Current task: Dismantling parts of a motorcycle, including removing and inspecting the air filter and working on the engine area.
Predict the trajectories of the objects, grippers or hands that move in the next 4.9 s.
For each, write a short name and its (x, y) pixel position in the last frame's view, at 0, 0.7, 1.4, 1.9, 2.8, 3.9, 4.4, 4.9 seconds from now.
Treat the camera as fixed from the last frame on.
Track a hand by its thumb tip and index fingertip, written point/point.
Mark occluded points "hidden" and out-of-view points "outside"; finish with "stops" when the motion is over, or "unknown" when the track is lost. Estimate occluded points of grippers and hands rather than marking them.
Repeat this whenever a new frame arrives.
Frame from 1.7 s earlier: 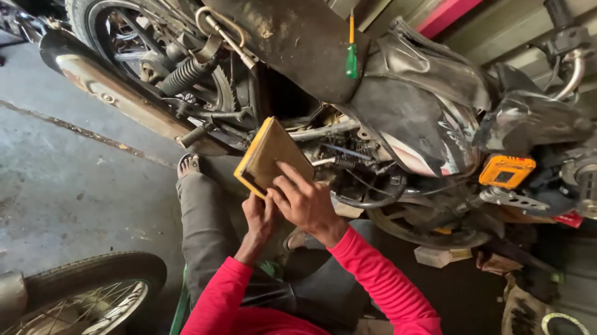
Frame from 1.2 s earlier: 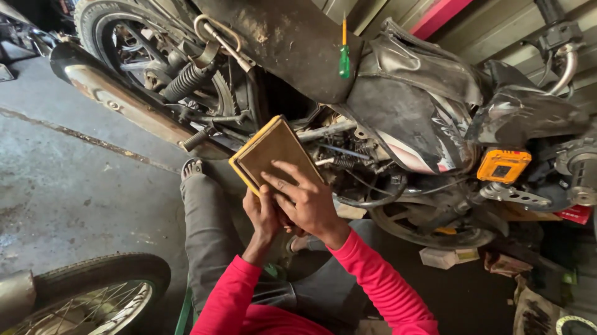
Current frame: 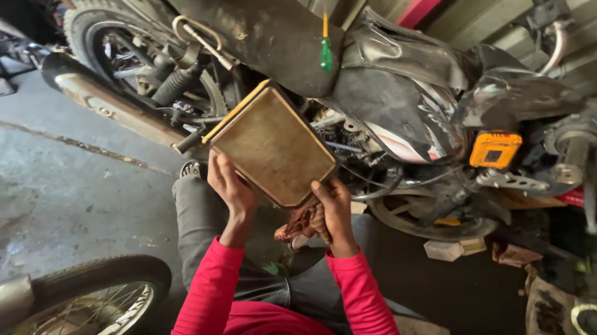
yellow-rimmed air filter: (271, 144) (279, 158) (254, 157) (253, 121) (257, 118) (264, 115) (265, 107) (272, 99)
reddish-brown rag: (303, 223) (310, 226) (282, 215) (256, 171) (259, 162) (272, 166) (272, 163) (275, 167)
left hand: (223, 156)/(232, 148) (236, 141)/(227, 159) (225, 140)/(209, 154) (246, 97)/(234, 105) (255, 89)/(245, 99) (255, 89)/(249, 97) (258, 86)/(253, 96) (265, 89)/(259, 99)
right hand: (315, 182)/(313, 176) (319, 188)/(318, 177) (290, 176)/(293, 168) (267, 153)/(270, 139) (271, 146)/(272, 133) (280, 145)/(279, 138) stops

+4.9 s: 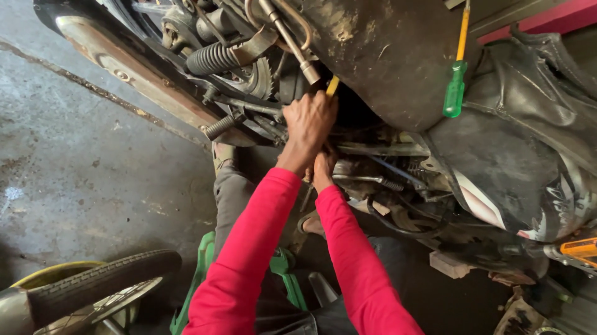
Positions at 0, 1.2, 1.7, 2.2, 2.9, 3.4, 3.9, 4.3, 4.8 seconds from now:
yellow-rimmed air filter: (329, 95) (324, 91) (328, 80) hidden hidden hidden (319, 108) (318, 112) (320, 116)
reddish-brown rag: (309, 172) (308, 170) (312, 170) (311, 184) hidden hidden (313, 180) (326, 175) (332, 146)
left hand: (334, 97)/(321, 106) (328, 95)/(312, 103) (326, 90)/(317, 91) (323, 86)/(324, 88) (327, 88)/(325, 89) (324, 90)/(323, 92) (318, 126)/(297, 120) (314, 142)/(302, 142) (314, 144)/(307, 143)
right hand: (316, 143)/(319, 132) (316, 142)/(319, 132) (319, 144)/(320, 133) (307, 148)/(316, 138) (306, 151)/(316, 147) (305, 153)/(316, 146) (316, 151)/(320, 149) (328, 141)/(328, 133) (336, 107)/(337, 97)

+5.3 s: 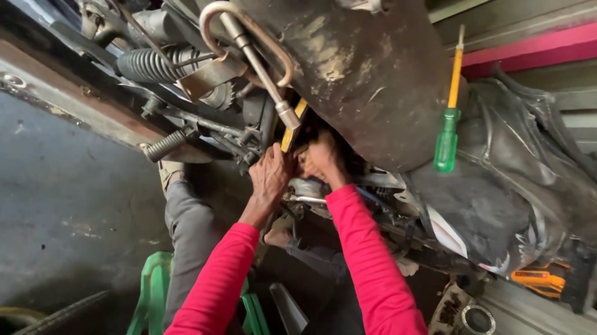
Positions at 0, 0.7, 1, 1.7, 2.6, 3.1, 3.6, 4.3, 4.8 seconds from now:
yellow-rimmed air filter: (294, 128) (295, 128) (293, 128) (292, 128) (291, 128) (292, 126) (290, 124) (289, 103) (287, 99)
reddish-brown rag: (306, 164) (305, 169) (303, 168) (307, 177) (308, 178) (306, 165) (306, 163) (298, 162) (298, 161)
left hand: (294, 154)/(280, 154) (289, 157)/(281, 155) (288, 157)/(280, 154) (282, 158)/(279, 155) (287, 157)/(279, 155) (285, 158)/(278, 156) (281, 156)/(277, 153) (291, 116)/(272, 118) (288, 106)/(270, 109)
right hand: (314, 127)/(318, 118) (304, 140)/(304, 136) (305, 140)/(304, 138) (307, 157)/(310, 152) (303, 146)/(305, 144) (311, 130)/(312, 118) (305, 128)/(306, 112) (312, 121)/(314, 100) (311, 126)/(313, 109)

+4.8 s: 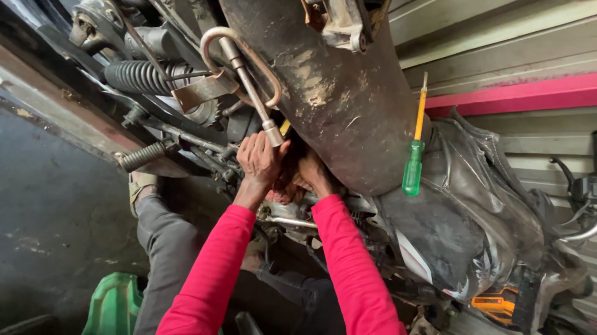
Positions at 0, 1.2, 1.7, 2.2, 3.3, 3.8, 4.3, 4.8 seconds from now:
yellow-rimmed air filter: (285, 131) (286, 151) (287, 151) (292, 144) (267, 220) (309, 263) (265, 272) (251, 244)
reddish-brown rag: (287, 190) (291, 187) (293, 185) (292, 189) (293, 230) (310, 327) (296, 332) outside
left hand: (289, 139)/(271, 141) (274, 178)/(272, 171) (276, 182)/(270, 172) (289, 164)/(275, 163) (258, 266)/(254, 256) (280, 280)/(261, 260) (280, 305)/(268, 295) (252, 277)/(246, 268)
right hand: (302, 158)/(306, 142) (296, 153)/(299, 142) (302, 156)/(300, 148) (300, 159)/(299, 154) (298, 204)/(288, 194) (315, 299)/(319, 287) (296, 319)/(294, 312) (289, 303)/(300, 287)

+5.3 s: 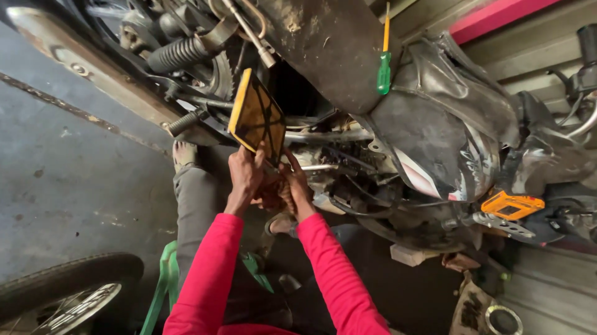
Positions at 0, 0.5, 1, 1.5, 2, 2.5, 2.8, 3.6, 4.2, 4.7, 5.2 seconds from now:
yellow-rimmed air filter: (257, 118) (265, 115) (267, 115) (273, 119) (276, 112) (282, 110) (283, 110) (273, 116) stops
reddish-brown rag: (275, 194) (270, 183) (272, 182) (265, 187) (267, 182) (265, 184) (266, 184) hidden hidden hidden hidden
left hand: (262, 145)/(255, 145) (270, 138)/(264, 136) (273, 137)/(267, 134) (279, 141)/(270, 144) (278, 141)/(268, 136) (278, 137)/(269, 135) (280, 139)/(268, 137) stops
right hand: (279, 166)/(283, 148) (275, 159)/(282, 144) (275, 159)/(282, 143) (277, 154)/(273, 151) (284, 148)/(265, 151) (283, 151)/(270, 152) (280, 154)/(269, 153) (265, 96)/(265, 80) (268, 95)/(272, 77) (267, 95)/(270, 77) (270, 92)/(275, 85)

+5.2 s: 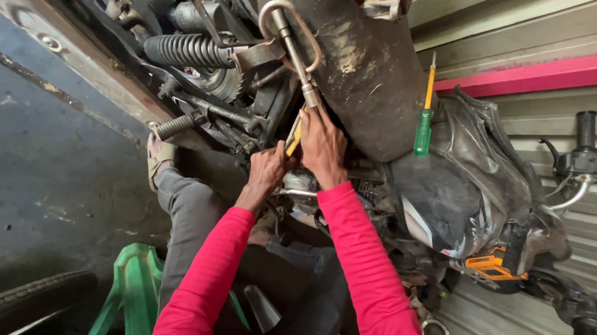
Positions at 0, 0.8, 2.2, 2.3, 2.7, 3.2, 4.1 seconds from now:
reddish-brown rag: hidden (286, 192) (277, 181) (277, 183) (277, 182) hidden hidden
left hand: (296, 159)/(281, 152) (292, 160)/(283, 154) (293, 154)/(290, 136) (293, 152)/(290, 137) (293, 149)/(292, 136) (291, 152)/(286, 139) (291, 152)/(285, 143)
right hand: (303, 114)/(308, 105) (295, 165)/(307, 147) (288, 160)/(292, 162) (290, 163)/(292, 160) (288, 161)/(291, 157) (289, 157)/(291, 158) (288, 155)/(290, 155)

